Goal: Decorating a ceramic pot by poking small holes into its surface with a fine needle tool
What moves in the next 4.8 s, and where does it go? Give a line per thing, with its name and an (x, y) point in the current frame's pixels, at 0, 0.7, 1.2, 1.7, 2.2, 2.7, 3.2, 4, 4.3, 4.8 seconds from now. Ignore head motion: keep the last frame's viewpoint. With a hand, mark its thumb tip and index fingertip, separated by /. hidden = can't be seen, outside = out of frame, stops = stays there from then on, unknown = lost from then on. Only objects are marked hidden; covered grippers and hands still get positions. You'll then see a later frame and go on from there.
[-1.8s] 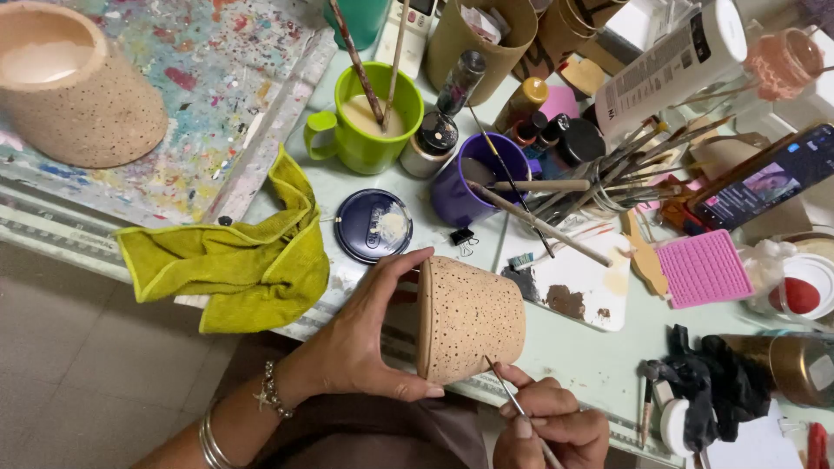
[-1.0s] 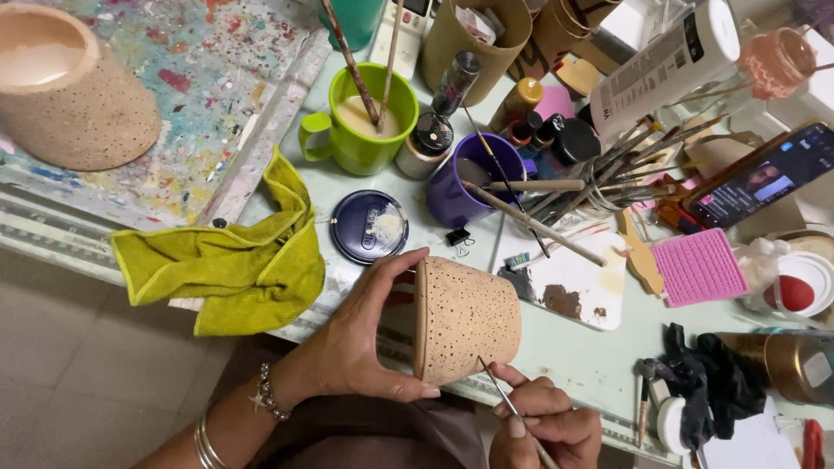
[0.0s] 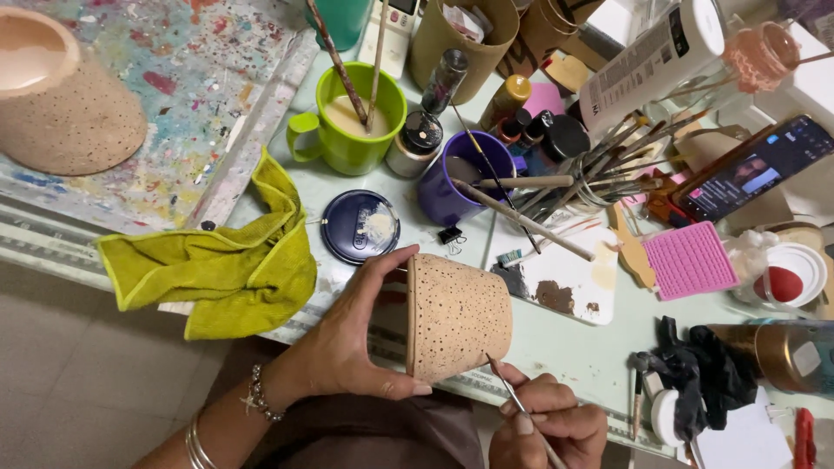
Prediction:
speckled beige ceramic pot: (457, 318) (457, 317) (457, 316) (457, 317) (456, 317) (458, 319) (494, 340) (423, 339) (385, 359) (401, 348)
thin fine-tipped paintbrush: (526, 414) (519, 412) (520, 413) (513, 414) (512, 414) (535, 418) (396, 461) outside outside outside
left hand: (421, 393)/(413, 249) (420, 390)/(412, 248) (419, 389)/(412, 249) (421, 392)/(410, 249) (419, 390)/(411, 248) (420, 393)/(411, 249) (446, 406)/(469, 265) (292, 430)/(294, 328) outside/(141, 419) outside
right hand: (521, 417)/(541, 428) (517, 413)/(533, 428) (520, 418)/(534, 427) (509, 414)/(526, 427) (508, 412)/(525, 429) (534, 424)/(551, 437) (539, 357)/(527, 346) outside outside outside

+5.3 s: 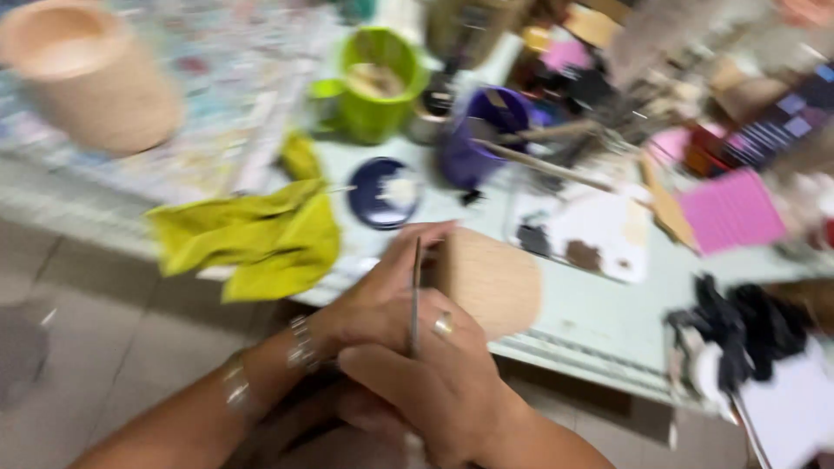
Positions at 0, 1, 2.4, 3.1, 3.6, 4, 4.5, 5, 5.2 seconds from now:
speckled beige ceramic pot: (493, 281) (532, 281) (587, 314) stops
thin fine-tipped paintbrush: (414, 352) (707, 362) (652, 431) (656, 433) (653, 430) (650, 429) (656, 434) stops
left hand: (446, 337)/(449, 229) (506, 351)/(502, 208) (543, 367)/(556, 242) stops
right hand: (364, 404)/(355, 373) (668, 313)/(669, 321) (641, 419)/(653, 433) (649, 420)/(661, 435) (642, 416)/(653, 432) (639, 415)/(651, 430) (647, 431)/(662, 443) (649, 420)/(658, 432) (647, 419)/(657, 431)

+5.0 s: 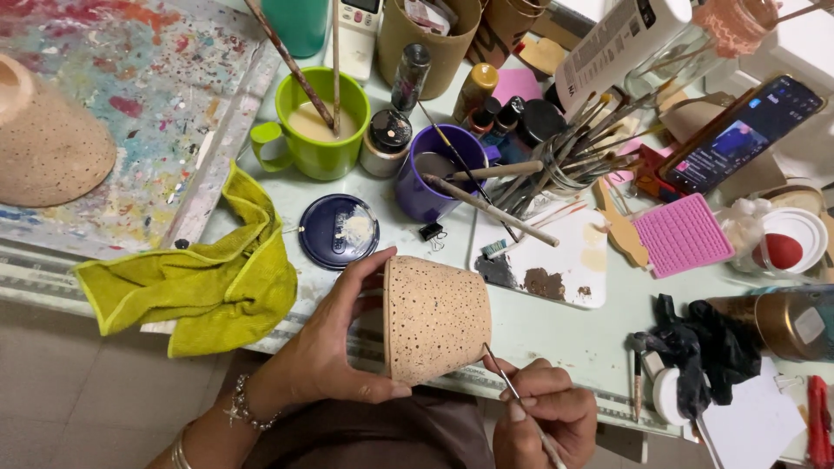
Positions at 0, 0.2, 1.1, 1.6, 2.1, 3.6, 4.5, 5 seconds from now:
right hand: (518, 405)/(528, 413) (516, 405)/(527, 413) (512, 404)/(524, 411) (513, 412)/(526, 424) (510, 410)/(522, 420) (531, 401)/(547, 407) stops

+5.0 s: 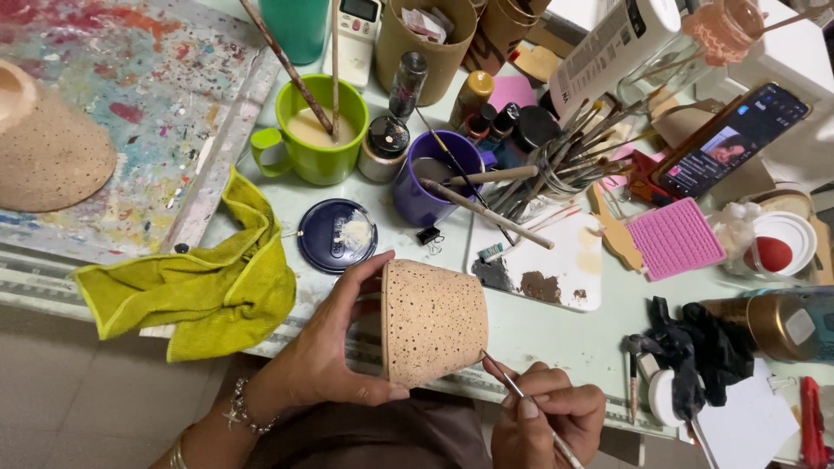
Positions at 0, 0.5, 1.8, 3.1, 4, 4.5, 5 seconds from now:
left hand: (401, 394)/(389, 253) (401, 394)/(388, 253) (402, 396)/(389, 254) (399, 403)/(396, 261) (399, 404)/(396, 260) (398, 405)/(397, 261) (399, 408)/(401, 265)

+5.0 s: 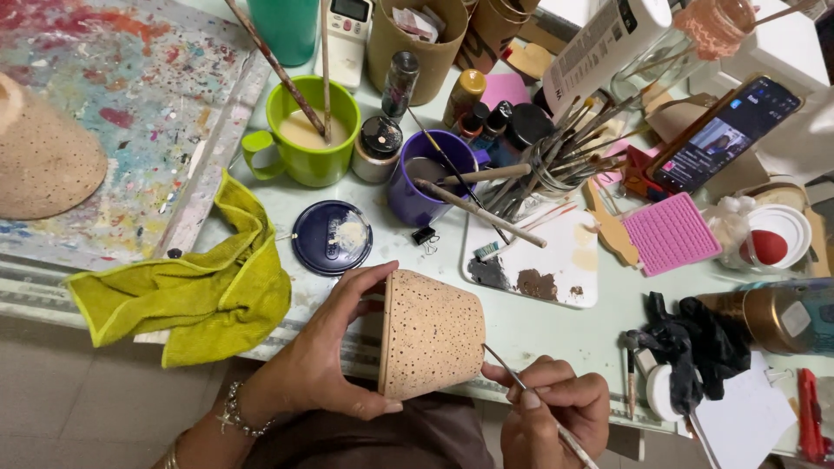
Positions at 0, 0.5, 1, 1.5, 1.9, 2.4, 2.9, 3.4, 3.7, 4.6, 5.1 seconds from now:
speckled beige ceramic pot: (430, 334) (431, 332) (418, 324) (424, 315) (428, 306) (429, 307) (428, 309) stops
thin fine-tipped paintbrush: (542, 409) (543, 408) (626, 378) (616, 360) (591, 380) (471, 408) (455, 411) (454, 411) (453, 411) (451, 412) (464, 412)
left hand: (393, 408)/(394, 265) (391, 410)/(393, 265) (389, 397)/(382, 254) (396, 381)/(382, 253) (396, 363)/(379, 254) (400, 374)/(377, 252) (403, 386)/(378, 254) stops
right hand: (529, 396)/(545, 403) (533, 396)/(547, 403) (583, 326)/(589, 332) (564, 310)/(568, 315) (578, 367)/(593, 374) (467, 404)/(480, 415) (449, 412)/(467, 425) (449, 410)/(467, 427) (449, 411)/(466, 426) (441, 413)/(461, 424) (460, 409)/(475, 427)

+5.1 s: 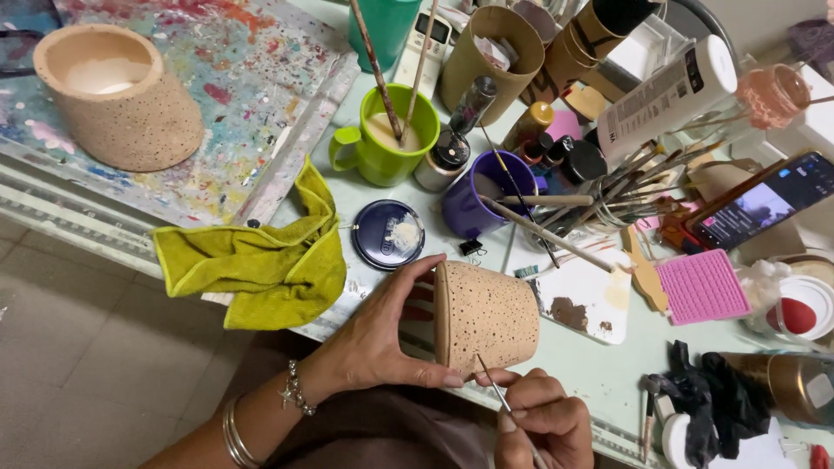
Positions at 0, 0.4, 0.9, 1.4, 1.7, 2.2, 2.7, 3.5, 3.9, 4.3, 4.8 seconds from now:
thin fine-tipped paintbrush: (512, 416) (511, 415) (519, 415) (518, 413) (527, 415) (520, 418) (518, 418) (522, 418) (526, 418) (526, 417) (533, 417)
right hand: (509, 412)/(521, 431) (509, 412)/(520, 431) (509, 407)/(529, 429) (512, 407)/(528, 427) (520, 410)/(539, 430) (517, 413)/(529, 430) (517, 414)/(527, 430) (519, 413)/(532, 431) (520, 409)/(536, 430) (521, 411)/(536, 430) (528, 411)/(546, 426)

